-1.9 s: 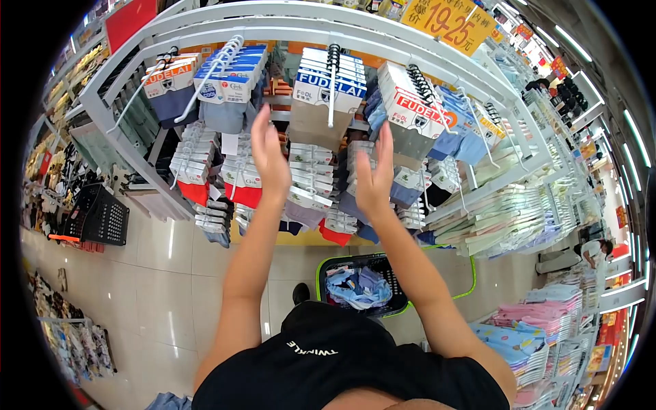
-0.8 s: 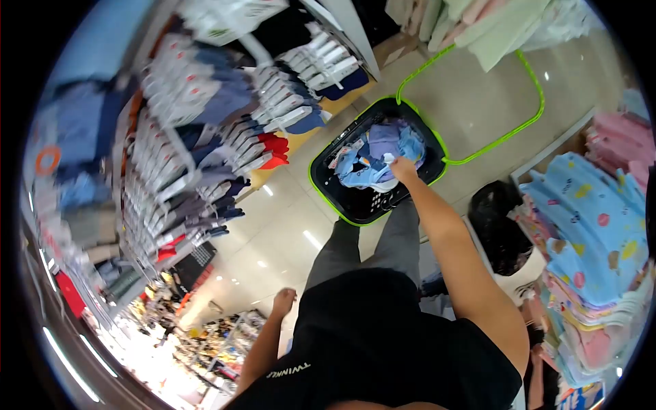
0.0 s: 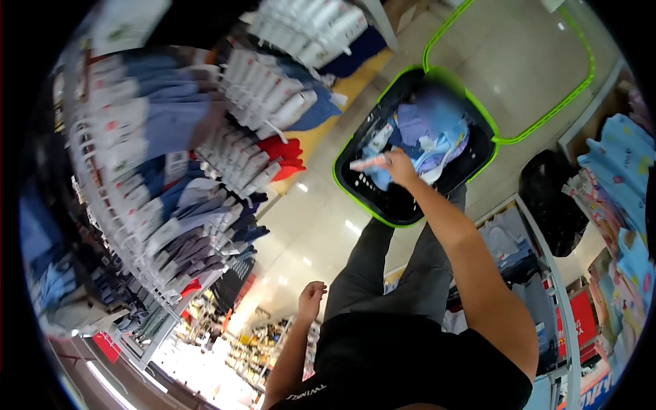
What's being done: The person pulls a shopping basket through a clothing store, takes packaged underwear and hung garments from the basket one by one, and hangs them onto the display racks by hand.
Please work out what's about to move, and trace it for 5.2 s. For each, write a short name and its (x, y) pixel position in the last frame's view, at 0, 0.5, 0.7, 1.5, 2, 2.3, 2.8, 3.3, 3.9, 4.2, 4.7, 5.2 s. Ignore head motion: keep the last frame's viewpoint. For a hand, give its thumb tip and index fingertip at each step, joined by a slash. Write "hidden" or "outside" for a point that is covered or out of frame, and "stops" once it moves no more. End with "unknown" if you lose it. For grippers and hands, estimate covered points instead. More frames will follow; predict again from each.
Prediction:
light blue underwear pack with orange FUDELAI label: (375, 169) (280, 332) (207, 401) (163, 406) (177, 375) (185, 356) (215, 374) (225, 364) (164, 333) (148, 331) (137, 329) (133, 321)
left hand: (320, 288)/(323, 284) (243, 356)/(221, 320) outside/(160, 402) outside/(145, 405) (174, 393)/(164, 378) (179, 374)/(174, 358) (195, 379)/(190, 365) (213, 377)/(209, 363) (163, 350)/(161, 340) (149, 346)/(145, 338) (138, 344)/(134, 336) (135, 336)/(131, 334)
right hand: (380, 166)/(388, 164) (275, 366)/(267, 340) outside outside (158, 405)/(150, 386) (164, 379)/(157, 361) (205, 407)/(189, 387) (217, 386)/(205, 373) (157, 346)/(150, 336) (143, 344)/(135, 335) (131, 343)/(123, 334) (127, 331)/(116, 321)

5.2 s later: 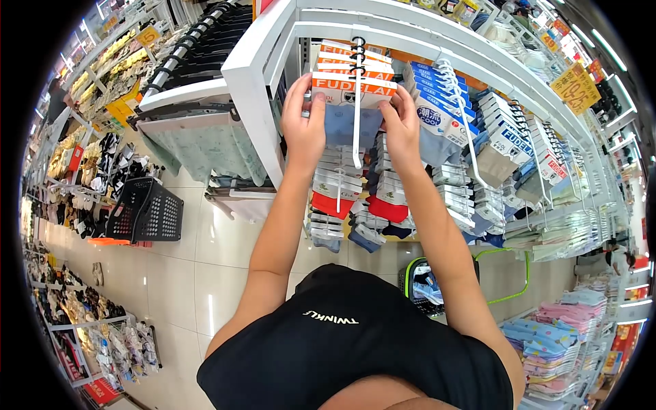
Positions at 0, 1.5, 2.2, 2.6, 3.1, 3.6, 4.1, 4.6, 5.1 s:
purple underwear pack with yellow FUDELAI label: (443, 275) (443, 275) (443, 275) (443, 275) (443, 275) (443, 273) (478, 278) (524, 283) (529, 266)
left hand: (321, 95)/(311, 77) (350, 210)/(355, 196) (459, 293)/(456, 301) (440, 309)/(434, 314) (410, 312)/(405, 317) (411, 323)/(407, 329) (452, 308)/(448, 311) (522, 270)/(521, 273) (520, 260)/(519, 261)
right hand: (384, 102)/(395, 85) (404, 194)/(412, 169) (470, 321)/(469, 318) (469, 320)/(466, 320) (452, 290)/(450, 291) (446, 275)/(444, 275) (483, 282)/(482, 281) (534, 280)/(535, 280) (536, 279)/(538, 278)

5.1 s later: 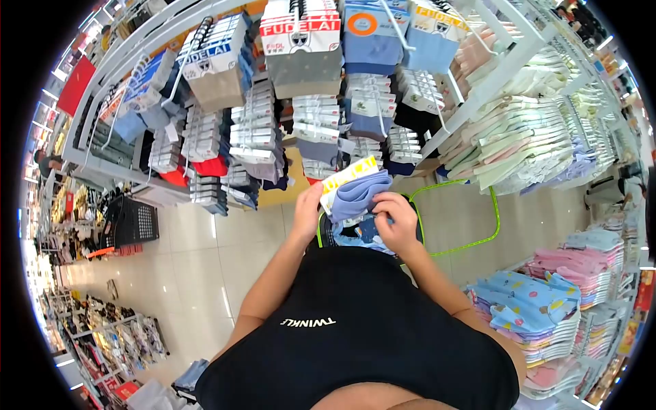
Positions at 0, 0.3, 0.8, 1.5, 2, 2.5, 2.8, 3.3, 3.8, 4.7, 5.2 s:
purple underwear pack with yellow FUDELAI label: (355, 191) (345, 185) (360, 205) (386, 193) (474, 122) (464, 58) (446, 50) (441, 44) stops
left hand: (317, 183)/(333, 185) (292, 169)/(315, 173) (321, 193)/(334, 180) (365, 177)/(369, 167) (460, 104)/(454, 99) (449, 40)/(441, 39) (434, 34)/(426, 33) (429, 28)/(423, 31) (427, 33)/(417, 39) (355, 238)/(352, 235) (297, 256)/(295, 254)
right hand: (381, 212)/(380, 210) (412, 187)/(413, 171) (384, 207)/(386, 192) (410, 192)/(415, 179) (495, 121)/(492, 110) (486, 55)/(482, 47) (463, 44)/(461, 38) (460, 39)/(461, 39) (456, 43)/(460, 44) (422, 243)/(421, 243) (377, 229)/(374, 233)

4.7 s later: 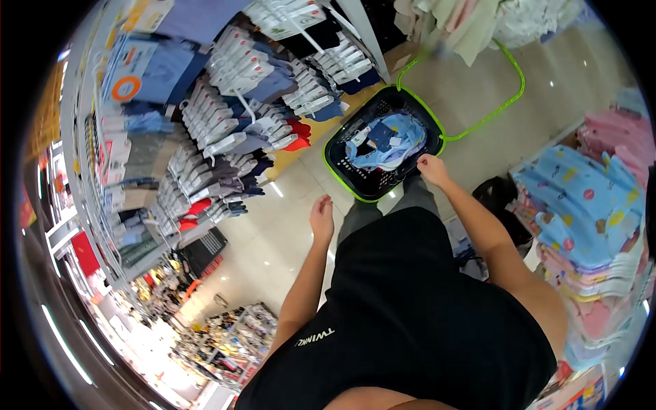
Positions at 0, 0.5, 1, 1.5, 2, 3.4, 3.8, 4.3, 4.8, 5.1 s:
dark blue patterned underwear pack with blue and orange label: (381, 136) (381, 136) (381, 136) (349, 152) (269, 168) (198, 146) (192, 131) (171, 116) (163, 103) (162, 91)
left hand: (329, 201)/(328, 197) (301, 229)/(302, 226) (306, 222)/(307, 222) (320, 192)/(319, 182) (261, 204)/(250, 189) (168, 195)/(164, 171) (155, 180)/(156, 157) (134, 169)/(136, 145) (130, 150)/(134, 132) (131, 138)/(137, 120)
right hand: (419, 162)/(419, 161) (384, 147)/(384, 152) (377, 141)/(380, 146) (352, 167)/(349, 163) (320, 186)/(316, 179) (194, 149)/(191, 119) (182, 133)/(186, 99) (158, 113)/(161, 85) (146, 98)/(150, 76) (146, 85)/(151, 66)

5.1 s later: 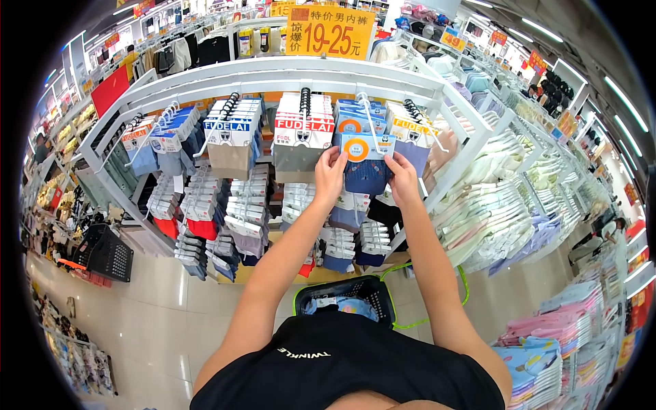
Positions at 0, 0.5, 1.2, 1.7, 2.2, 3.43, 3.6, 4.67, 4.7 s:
dark blue patterned underwear pack with blue and orange label: (367, 162) (363, 149) stops
black underwear pack with white Gok label: (327, 307) (327, 307) (327, 307) (327, 307) (327, 307) (326, 303) (328, 304) (358, 268) (356, 267)
left hand: (346, 153)/(339, 148) (342, 137)/(339, 137) (347, 168)/(335, 161) (302, 280)/(303, 270) (268, 340)/(265, 343) (218, 345)/(215, 346) (225, 341)/(222, 343) (342, 260)/(342, 252) (340, 258)/(339, 250)
right hand: (387, 157)/(384, 151) (380, 143)/(375, 139) (381, 165)/(385, 162) (389, 283)/(386, 281) (377, 331)/(375, 332) (330, 302)/(333, 299) (331, 306)/(335, 303) (381, 269)/(384, 255) (380, 269)/(382, 255)

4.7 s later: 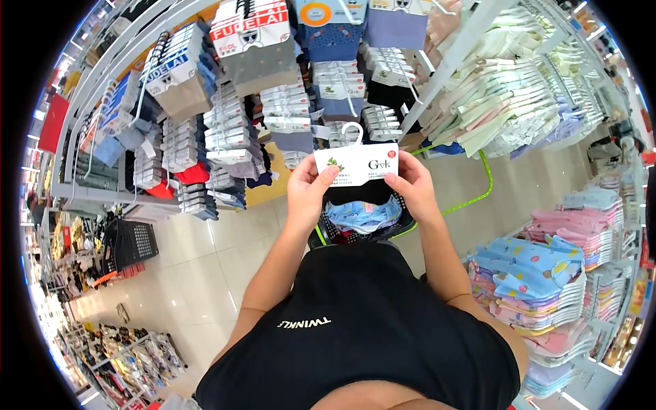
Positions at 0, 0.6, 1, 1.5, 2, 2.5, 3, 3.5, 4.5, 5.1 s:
black underwear pack with white Gok label: (358, 174) (353, 175) (349, 171) (341, 165) (349, 164) (368, 164) (405, 149) (408, 112) (393, 98) (391, 95)
left hand: (334, 168)/(333, 156) (330, 167)/(328, 155) (317, 160)/(317, 144) (300, 154)/(313, 141) (315, 152)/(320, 138) (347, 155)/(347, 148) (395, 140)/(394, 135) (398, 104)/(394, 97) (385, 91)/(380, 85) (365, 175)/(356, 172)
right hand: (388, 173)/(389, 152) (382, 184)/(384, 162) (387, 194)/(393, 161) (390, 183)/(381, 174) (404, 162)/(389, 154) (402, 159)/(394, 153) (430, 145)/(423, 143) (430, 108)/(424, 106) (416, 92)/(411, 91) (438, 165)/(438, 162)

